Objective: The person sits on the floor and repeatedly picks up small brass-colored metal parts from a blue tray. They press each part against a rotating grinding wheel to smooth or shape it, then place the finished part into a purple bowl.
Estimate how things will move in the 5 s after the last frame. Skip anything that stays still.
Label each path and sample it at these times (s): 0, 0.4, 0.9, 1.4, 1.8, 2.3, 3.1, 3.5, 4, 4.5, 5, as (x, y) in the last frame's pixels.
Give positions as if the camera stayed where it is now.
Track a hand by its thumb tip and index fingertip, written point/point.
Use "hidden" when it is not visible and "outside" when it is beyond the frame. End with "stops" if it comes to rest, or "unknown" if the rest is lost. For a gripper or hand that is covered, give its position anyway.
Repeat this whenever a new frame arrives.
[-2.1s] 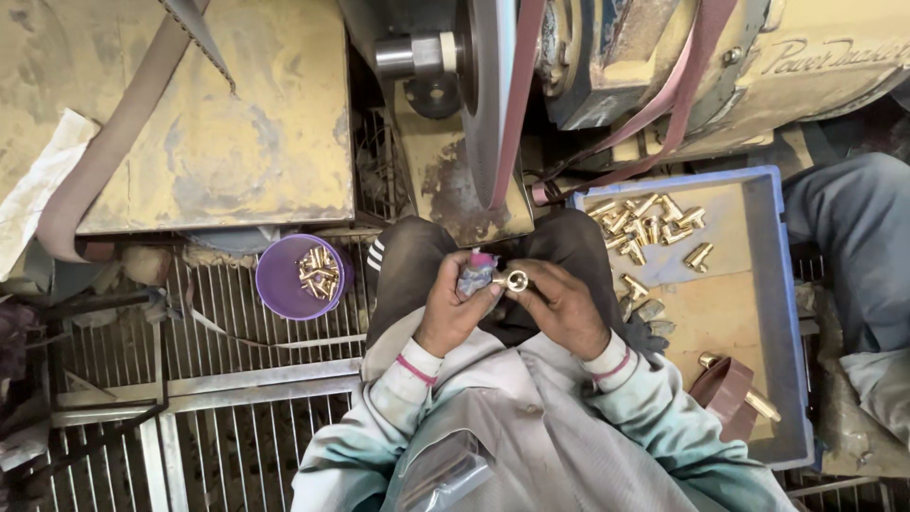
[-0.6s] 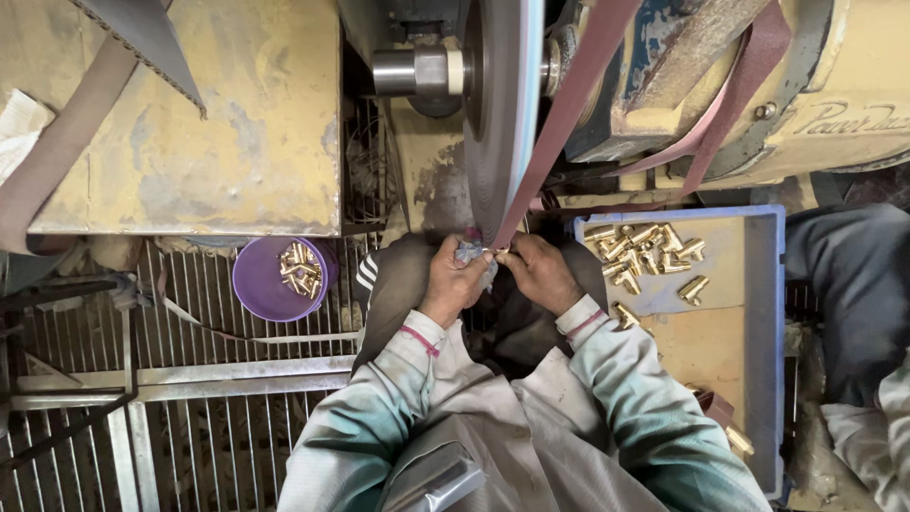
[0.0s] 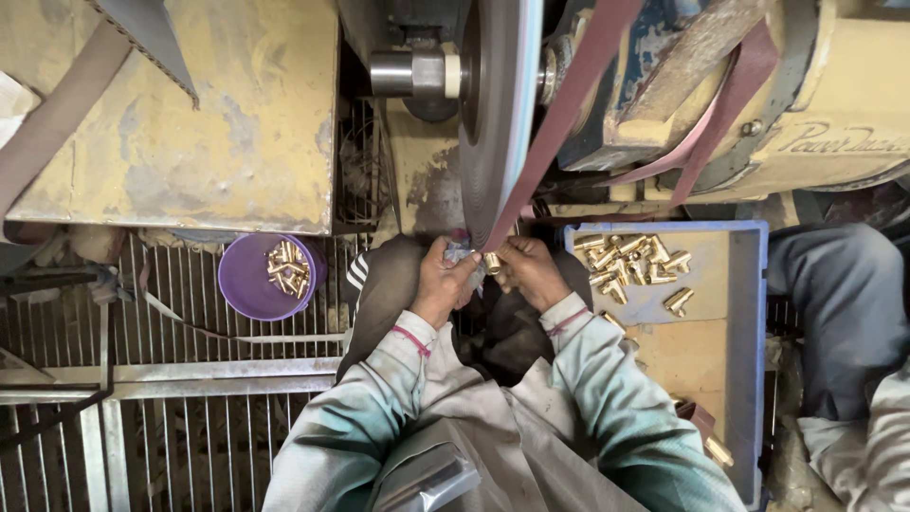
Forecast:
cloth-wrapped holding tool with pink tip: (459, 255) (485, 287) (480, 317) (474, 269) (464, 260) (457, 260) (477, 303) (371, 325) (458, 336) (470, 338) (498, 348)
brass tee fitting: (491, 260) (520, 284) (515, 326) (506, 280) (495, 268) (482, 263) (514, 305) (393, 300) hidden hidden hidden
left hand: (475, 255)/(466, 249) (504, 307)/(485, 273) (504, 329)/(497, 308) (489, 276)/(479, 261) (482, 266)/(476, 256) (475, 263)/(468, 251) (496, 323)/(482, 280) (386, 319)/(382, 309) (467, 347)/(464, 337) (483, 346)/(481, 340) (514, 365)/(506, 334)
right hand: (497, 243)/(491, 255) (522, 302)/(519, 275) (531, 318)/(508, 317) (521, 287)/(510, 263) (511, 272)/(501, 250) (488, 265)/(489, 247) (524, 321)/(531, 289) (477, 359)/(472, 322) (596, 306)/(597, 290) (606, 325)/(613, 315) (625, 317)/(614, 308)

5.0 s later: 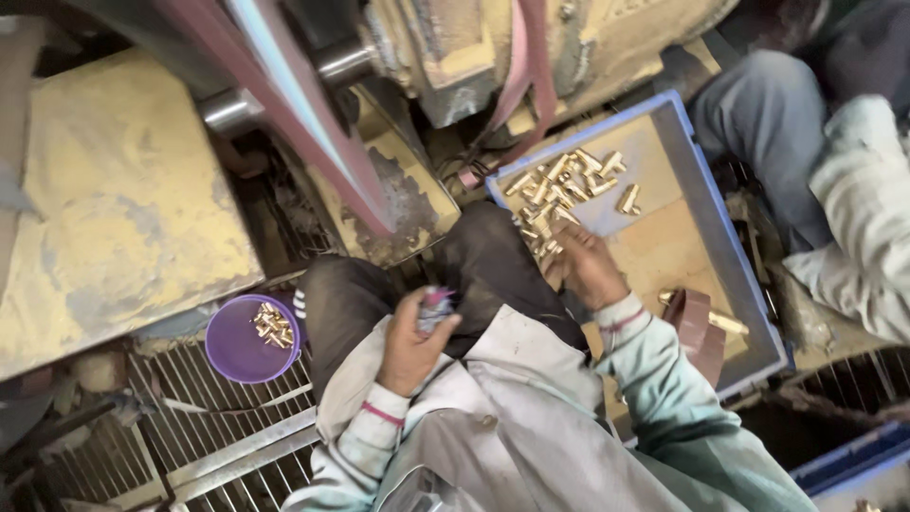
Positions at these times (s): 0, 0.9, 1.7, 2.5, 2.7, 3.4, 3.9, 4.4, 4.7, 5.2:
cloth-wrapped holding tool with pink tip: (434, 309) (400, 271) (383, 255) (378, 255) (380, 257) (404, 314) (405, 316) (389, 270) (383, 257) (379, 260)
brass tee fitting: (552, 247) (423, 262) (408, 245) (408, 254) (410, 253) (431, 293) (444, 313) (419, 272) (410, 255) (406, 244)
left hand: (454, 318)/(437, 293) (417, 276)/(408, 261) (396, 252)/(388, 240) (392, 252)/(387, 246) (392, 251)/(386, 246) (432, 320)/(402, 290) (431, 319)/(421, 301) (404, 276)/(395, 261) (398, 256)/(391, 248) (396, 257)/(387, 249)
right hand: (554, 235)/(543, 231) (438, 265)/(422, 247) (414, 249)/(412, 234) (408, 241)/(406, 241) (407, 232)/(412, 246) (446, 302)/(433, 277) (458, 293)/(438, 295) (438, 270)/(410, 257) (428, 253)/(405, 237) (406, 251)/(405, 235)

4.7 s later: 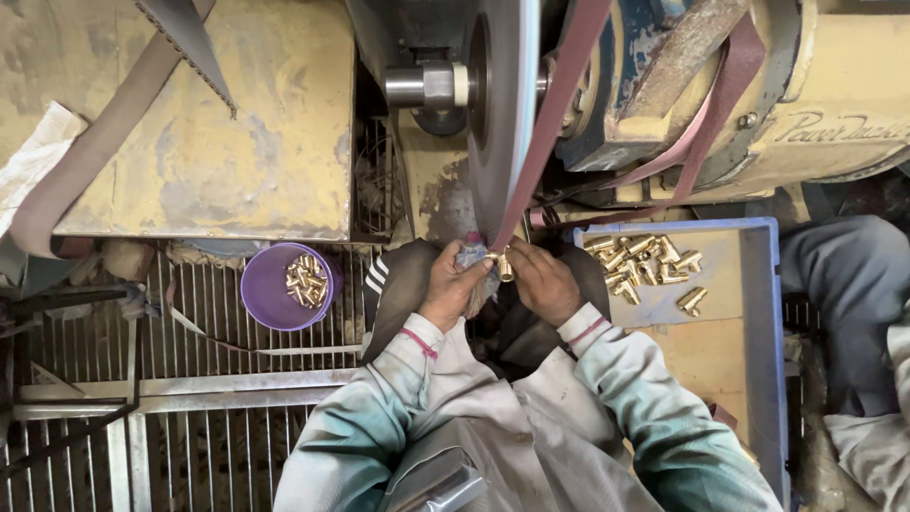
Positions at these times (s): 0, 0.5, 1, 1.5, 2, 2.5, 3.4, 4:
cloth-wrapped holding tool with pink tip: (473, 256) (465, 257) (465, 255) (470, 275) (440, 337) (402, 336) (485, 355) (489, 346)
brass tee fitting: (503, 265) (498, 253) (491, 256) (504, 282) (473, 332) hidden hidden hidden
left hand: (488, 261)/(483, 251) (483, 260)/(476, 249) (480, 253)/(474, 247) (491, 283)/(479, 262) (460, 340)/(461, 321) (407, 334)/(411, 324) (498, 373)/(498, 359) (507, 354)/(504, 329)
right hand: (519, 268)/(508, 247) (497, 259)/(502, 244) (495, 249)/(498, 223) (524, 271)/(515, 265) (489, 351)/(490, 329) (552, 324)/(549, 304) (595, 297)/(596, 298) (515, 352)/(510, 320)

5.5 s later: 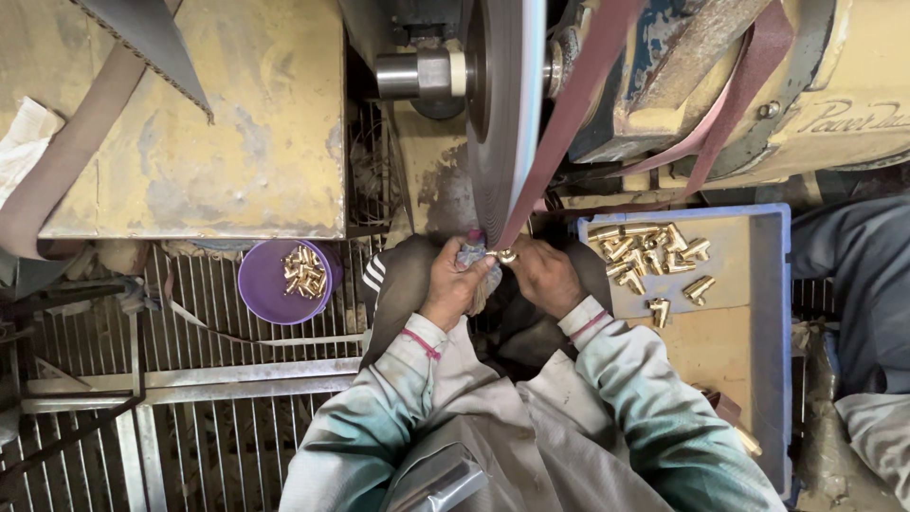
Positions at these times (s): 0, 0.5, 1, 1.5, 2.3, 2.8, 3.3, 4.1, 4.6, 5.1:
cloth-wrapped holding tool with pink tip: (473, 253) (467, 256) (463, 252) (488, 286) (487, 315) (481, 269) (472, 258) (468, 258) (479, 269) (435, 334)
brass tee fitting: (503, 256) (494, 257) (493, 264) (523, 286) (527, 324) (514, 282) (505, 260) (495, 262) (516, 276) (466, 330)
left hand: (490, 258)/(484, 245) (485, 257)/(479, 245) (481, 255)/(473, 245) (504, 303)/(490, 275) (509, 329)/(502, 308) (496, 279)/(490, 264) (489, 261)/(483, 247) (484, 259)/(477, 252) (495, 284)/(482, 255) (450, 337)/(450, 322)
right hand: (509, 260)/(511, 244) (498, 263)/(498, 246) (500, 246)/(496, 256) (524, 304)/(515, 279) (543, 330)/(530, 306) (534, 285)/(522, 265) (509, 264)/(510, 246) (502, 251)/(499, 234) (539, 270)/(529, 263) (492, 357)/(492, 339)

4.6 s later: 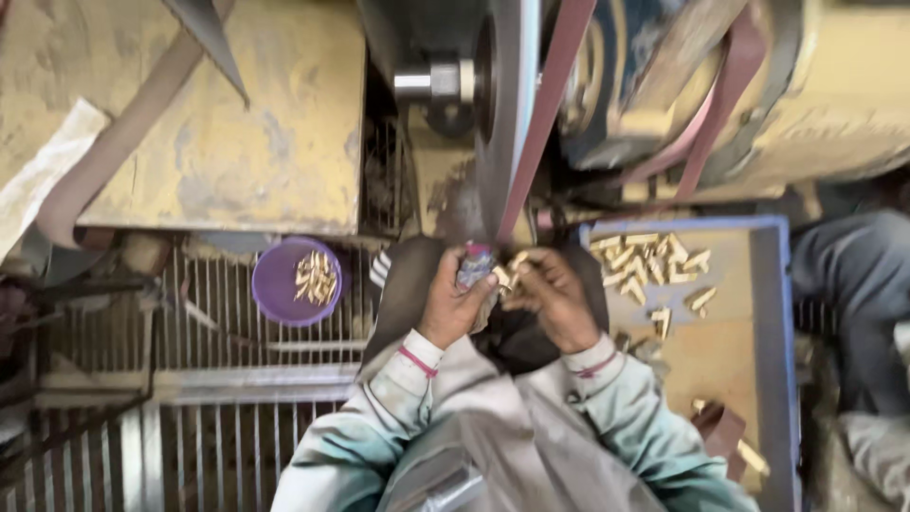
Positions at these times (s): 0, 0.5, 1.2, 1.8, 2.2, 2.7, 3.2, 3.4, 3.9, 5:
cloth-wrapped holding tool with pink tip: (475, 266) (434, 329) (386, 331) (447, 347) (459, 341) (492, 334) (484, 317) (482, 295) (471, 263) (463, 267)
brass tee fitting: (509, 273) (462, 322) hidden hidden hidden hidden hidden hidden hidden hidden
brass tee fitting: hidden hidden hidden hidden (593, 304) (527, 338) (515, 317) (512, 298) (499, 267) (490, 277)
left hand: (490, 280)/(478, 254) (447, 331)/(448, 318) (408, 336)/(385, 309) (465, 348)/(460, 333) (474, 349)/(471, 334) (504, 346)/(502, 321) (499, 331)/(489, 308) (496, 307)/(489, 292) (485, 267)/(480, 259) (476, 265)/(471, 262)
right hand: (530, 267)/(521, 261) (486, 343)/(487, 326) (600, 306)/(599, 295) (585, 292)/(588, 279) (590, 308)/(592, 302) (530, 356)/(528, 324) (527, 325)/(523, 301) (524, 308)/(520, 287) (511, 268)/(504, 250) (491, 268)/(486, 266)

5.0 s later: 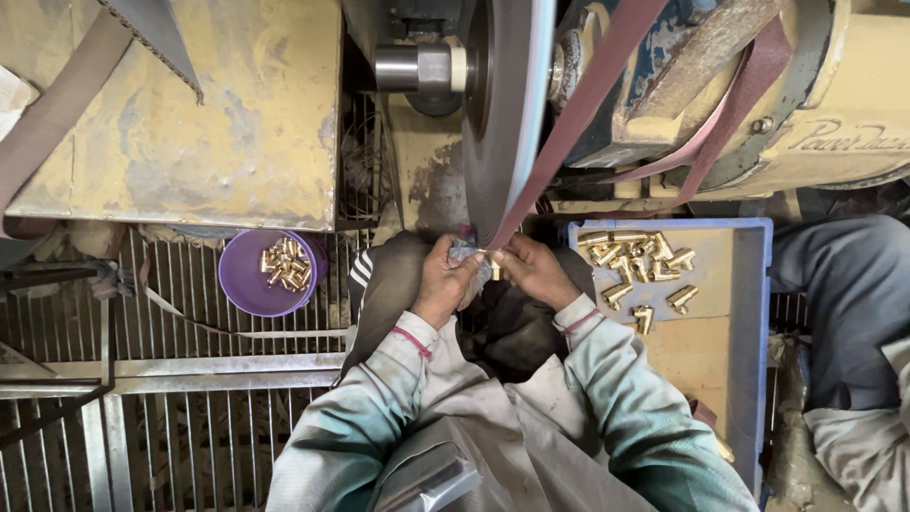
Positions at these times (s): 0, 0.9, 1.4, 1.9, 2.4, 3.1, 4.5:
cloth-wrapped holding tool with pink tip: (465, 255) (499, 307) (483, 313) (475, 266) (466, 253) (462, 257) (357, 347)
brass tee fitting: (493, 265) (537, 312) (520, 322) (509, 282) (499, 260) (489, 258) (365, 316)
left hand: (480, 254)/(473, 249) (519, 324)/(506, 288) (502, 327)/(496, 308) (491, 277)/(483, 263) (484, 259)/(479, 247) (478, 258)/(472, 248) (357, 335)/(363, 328)
right hand: (494, 254)/(489, 250) (544, 317)/(546, 291) (538, 316)/(521, 300) (527, 289)/(515, 266) (509, 263)/(506, 247) (496, 255)/(499, 226) (479, 360)/(478, 341)

